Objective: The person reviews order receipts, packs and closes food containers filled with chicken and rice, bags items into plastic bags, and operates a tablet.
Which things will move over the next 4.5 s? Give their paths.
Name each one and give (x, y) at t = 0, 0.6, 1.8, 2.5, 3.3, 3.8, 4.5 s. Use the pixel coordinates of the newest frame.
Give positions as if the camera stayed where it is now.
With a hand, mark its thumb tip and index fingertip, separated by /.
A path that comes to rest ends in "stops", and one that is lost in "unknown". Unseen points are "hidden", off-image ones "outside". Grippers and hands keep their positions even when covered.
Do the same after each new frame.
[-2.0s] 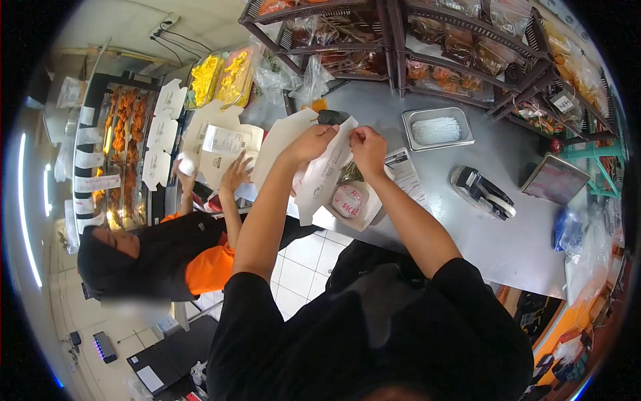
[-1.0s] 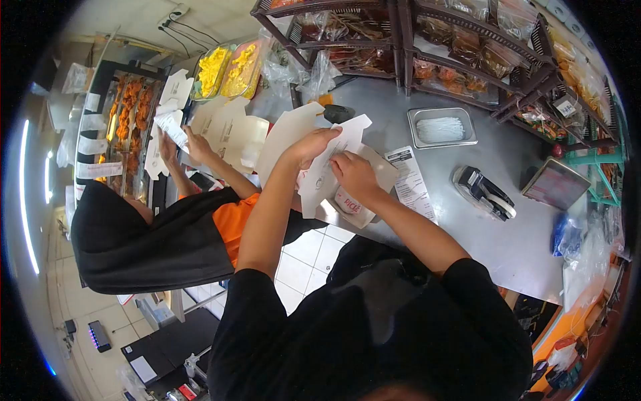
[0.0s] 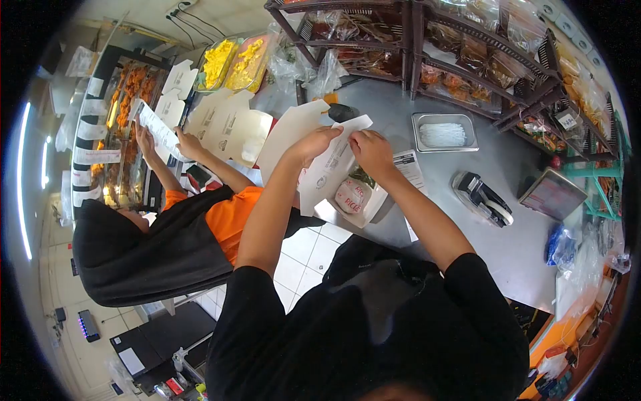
left hand: (342, 128)/(343, 135) (336, 129)/(339, 136) (334, 127)/(339, 135) (336, 134)/(343, 139) (328, 131)/(337, 134) (330, 125)/(329, 108) (410, 245)/(409, 226)
right hand: (352, 140)/(354, 140) (359, 142)/(361, 142) (349, 135)/(353, 136) (336, 142)/(348, 138) (388, 87)/(391, 94) (450, 76)/(450, 64) (431, 230)/(443, 206)

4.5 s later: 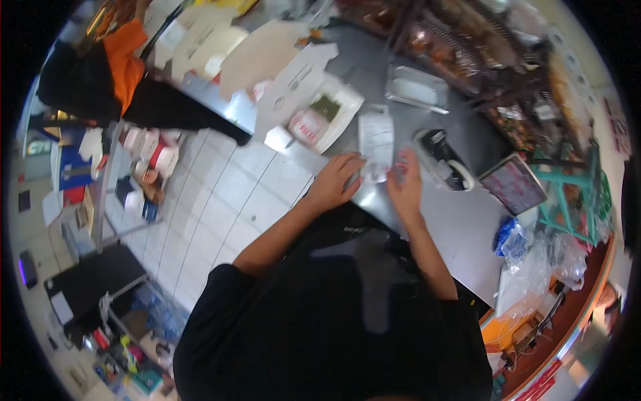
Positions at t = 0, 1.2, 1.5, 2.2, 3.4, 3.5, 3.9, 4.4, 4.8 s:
dark sauce packet: hidden (445, 110) (329, 100) stops
wrapped black plastic spoon: hidden hidden hidden hidden hidden hidden hidden (574, 305) (327, 107)
left hand: (360, 182)/(363, 162) (368, 175)/(354, 139) (367, 175)/(348, 136) (369, 175)/(354, 145) (367, 171)/(360, 153) (356, 173)/(350, 155) (369, 170)/(356, 151) (364, 168)/(352, 151) (362, 169)/(349, 154)
right hand: (386, 173)/(402, 151) (440, 121)/(447, 118) (359, 102)/(364, 88) (500, 208)/(501, 203) (552, 262)/(552, 262) (551, 269)/(551, 270) (571, 281)/(570, 286) (571, 301)/(573, 295) (357, 105)/(354, 99)

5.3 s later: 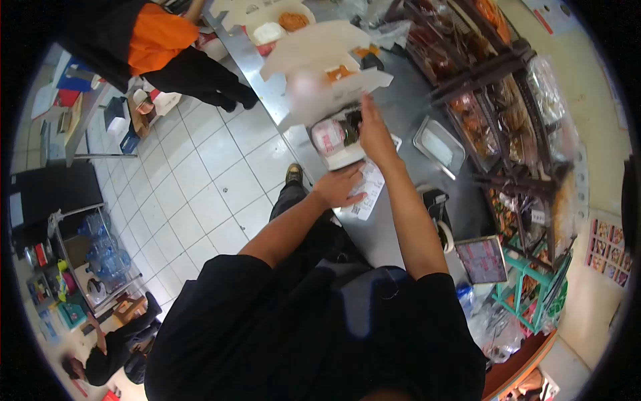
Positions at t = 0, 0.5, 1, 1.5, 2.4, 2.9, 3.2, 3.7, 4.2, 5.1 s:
orange-brown sauce packet: hidden hidden hidden hidden hidden hidden hidden hidden (500, 95) (371, 47)
left hand: (364, 196)/(360, 177) (361, 203)/(361, 174) (361, 207)/(363, 175) stops
right hand: (366, 120)/(365, 97) (372, 214)/(373, 201) (375, 195)/(377, 194) (372, 189)/(375, 190) (387, 201)/(390, 200) (373, 195)/(375, 194) (369, 192)/(371, 193) (452, 155)/(453, 152) (504, 97)/(510, 94) (370, 38)/(376, 25)

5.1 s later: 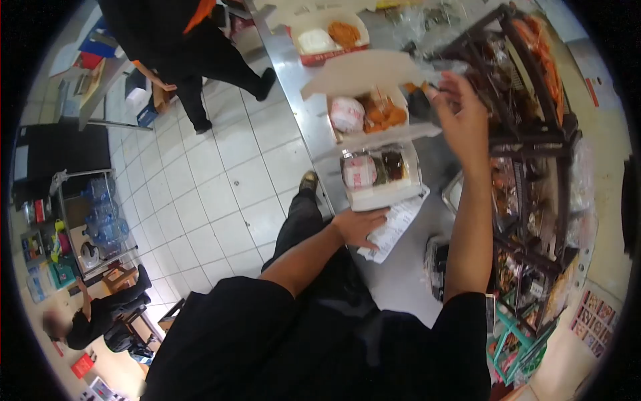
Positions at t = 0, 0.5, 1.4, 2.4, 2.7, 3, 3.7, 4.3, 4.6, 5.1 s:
"joy in every bite" meal box: (366, 100) (366, 100) (366, 100) (366, 100) (365, 101) (357, 98) (355, 91) (355, 90) (354, 89) (347, 87)
orange-brown sauce packet: (426, 88) (380, 98) (380, 98) (380, 98) (380, 98) hidden hidden hidden hidden hidden
left hand: (375, 250)/(383, 219) (376, 249)/(384, 220) (377, 251)/(385, 221) (329, 113)/(319, 130) (327, 106)/(320, 117) (328, 103)/(320, 111) (327, 98)/(321, 110) (329, 97)/(323, 108) (327, 99)/(323, 108) (318, 98)/(314, 107)
right hand: (435, 91)/(445, 77) (404, 244)/(405, 243) (398, 237)/(405, 229) (400, 224)/(413, 218) (423, 170)/(432, 164) (370, 111)/(372, 109) (364, 121)/(366, 123) (365, 123)/(369, 125) (361, 116)/(361, 118) (366, 76)/(373, 75)

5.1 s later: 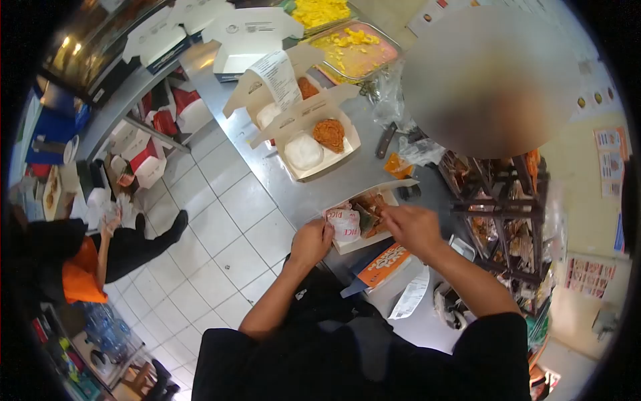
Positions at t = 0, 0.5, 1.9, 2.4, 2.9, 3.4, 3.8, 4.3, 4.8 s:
"joy in every bite" meal box: (361, 217) (354, 220) (362, 224) (372, 276) (420, 343) (431, 342) stops
left hand: (330, 226)/(325, 232) (328, 229)/(325, 232) (319, 208)/(315, 208) (298, 291)/(285, 273) (413, 332)/(413, 323) (447, 336)/(448, 327) (431, 342)/(440, 325) (451, 344)/(458, 336) (450, 342)/(453, 335)
right hand: (386, 217)/(389, 210) (388, 138)/(381, 132) (315, 374)/(310, 368) (427, 336)/(431, 329) (428, 352)/(422, 345) (457, 351)/(468, 349) (441, 351)/(446, 344) (457, 346)/(461, 341) (453, 344)/(454, 339)

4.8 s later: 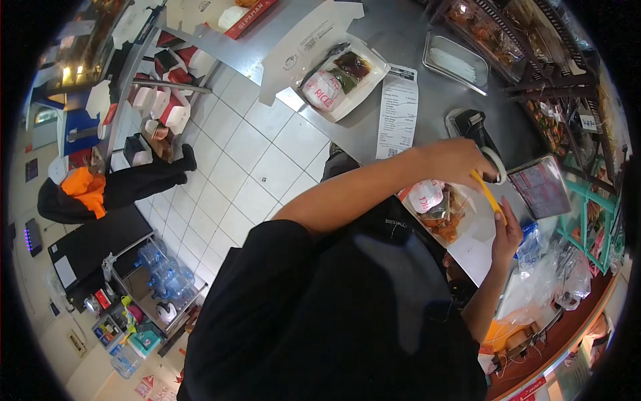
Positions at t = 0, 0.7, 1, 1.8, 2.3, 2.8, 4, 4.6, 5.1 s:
"joy in every bite" meal box: (449, 207) (444, 206) (444, 204) (448, 210) (449, 207) (456, 208) (463, 201) stops
black tape dispenser: (476, 138) (476, 138) (476, 138) (476, 138) (476, 138) (476, 138) (504, 142) (497, 145) (497, 145)
strip of clear tape: hidden hidden hidden hidden hidden hidden hidden (490, 192) (459, 222)
left hand: (477, 192)/(482, 180) (407, 206)/(424, 183) (428, 185)/(423, 166) (427, 189)/(425, 167) (412, 207)/(440, 191) (422, 218)/(446, 205) (434, 219)/(453, 223) (437, 218)/(456, 220) (442, 216)/(461, 213)
right hand: (495, 215)/(497, 207) (458, 240)/(466, 229) (466, 227)/(469, 217) (466, 232)/(480, 224) (443, 239)/(456, 224) (467, 211)/(497, 198) (506, 182)/(500, 179) (489, 191)/(489, 188) (450, 225)/(471, 212)

